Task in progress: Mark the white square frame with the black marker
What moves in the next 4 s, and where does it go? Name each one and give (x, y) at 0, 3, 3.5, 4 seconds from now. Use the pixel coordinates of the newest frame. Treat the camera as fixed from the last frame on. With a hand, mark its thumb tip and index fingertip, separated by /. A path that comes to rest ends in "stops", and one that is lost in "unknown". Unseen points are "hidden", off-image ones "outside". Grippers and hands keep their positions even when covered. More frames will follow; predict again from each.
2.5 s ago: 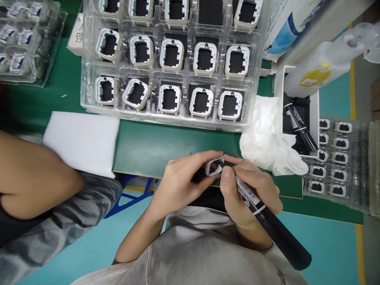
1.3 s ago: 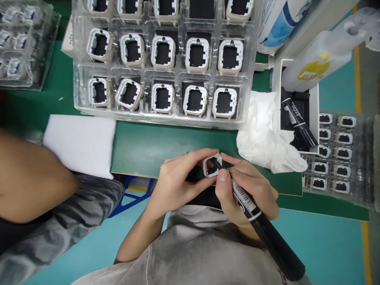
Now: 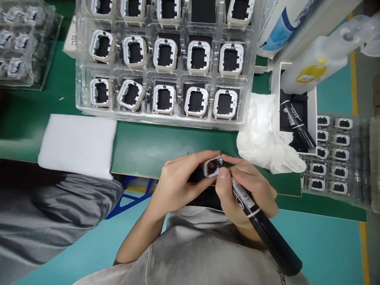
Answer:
white square frame: (213, 166) (211, 169) (214, 167) (199, 154)
black marker: (261, 221) (262, 235) (267, 229) (320, 232)
left hand: (217, 173)/(217, 155) (226, 183)/(215, 158) (225, 181)/(216, 153) (211, 169)/(205, 142)
right hand: (224, 168)/(231, 178) (225, 188)/(234, 191) (201, 172)/(232, 164) (297, 199)/(289, 183)

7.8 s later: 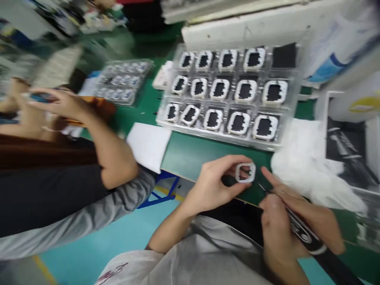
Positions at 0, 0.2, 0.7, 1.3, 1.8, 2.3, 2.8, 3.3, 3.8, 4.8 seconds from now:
white square frame: (245, 172) (250, 175) (251, 179) stops
black marker: (312, 242) (325, 247) (321, 243) (319, 242) (308, 248) (306, 247) (310, 247) (313, 249) (311, 244) (322, 256)
left hand: (252, 186)/(253, 164) (252, 185)/(253, 167) (251, 185)/(257, 173) (251, 183)/(256, 173) (250, 184)/(257, 174) (249, 184)/(255, 174) (248, 183)/(255, 175) (251, 186)/(257, 174) (250, 188)/(258, 173) (246, 196)/(262, 171)
right hand: (269, 193)/(280, 200) (270, 188)/(280, 196) (269, 186)/(274, 194) (269, 185)/(276, 193) (266, 185)/(271, 191) (265, 185)/(271, 192) (270, 185)/(273, 192) stops

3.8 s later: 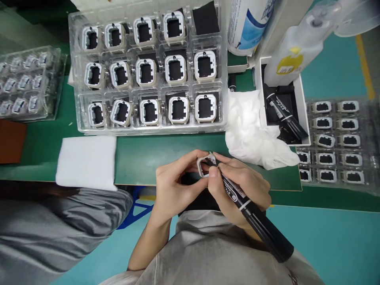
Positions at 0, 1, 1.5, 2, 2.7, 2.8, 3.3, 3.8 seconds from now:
white square frame: (207, 165) (207, 166) (206, 164) (206, 164) (202, 170) (189, 145) (209, 21) outside
black marker: (252, 214) (261, 222) (266, 227) (265, 226) (279, 237) (289, 245) (328, 262) (304, 130)
left hand: (210, 173)/(209, 157) (209, 181)/(211, 153) (210, 174)/(212, 154) (213, 175)/(210, 147) (215, 181)/(208, 148) (207, 155)/(193, 103) (216, 27)/(200, 2) (158, 191)/(148, 185)

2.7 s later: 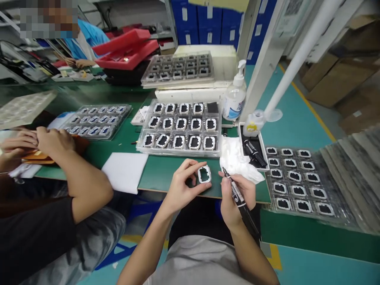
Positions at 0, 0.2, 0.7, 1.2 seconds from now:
white square frame: (204, 174) (201, 155) (212, 108) (210, 107)
black marker: (241, 203) (244, 205) (263, 213) (253, 155)
left hand: (211, 184)/(208, 163) (208, 162)/(204, 139) (215, 110)/(209, 101) (179, 182)/(179, 172)
right hand: (225, 179)/(231, 178) (230, 181)/(233, 180) (255, 201)/(259, 188) (249, 155)/(242, 143)

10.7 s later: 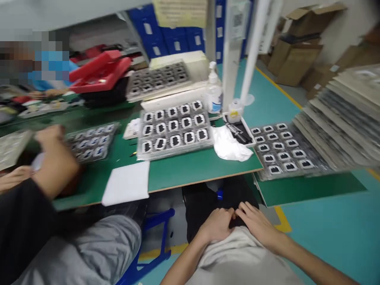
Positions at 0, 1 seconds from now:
left hand: (234, 227)/(231, 224) (240, 215)/(238, 219)
right hand: (246, 223)/(235, 217) (237, 218)/(234, 214)

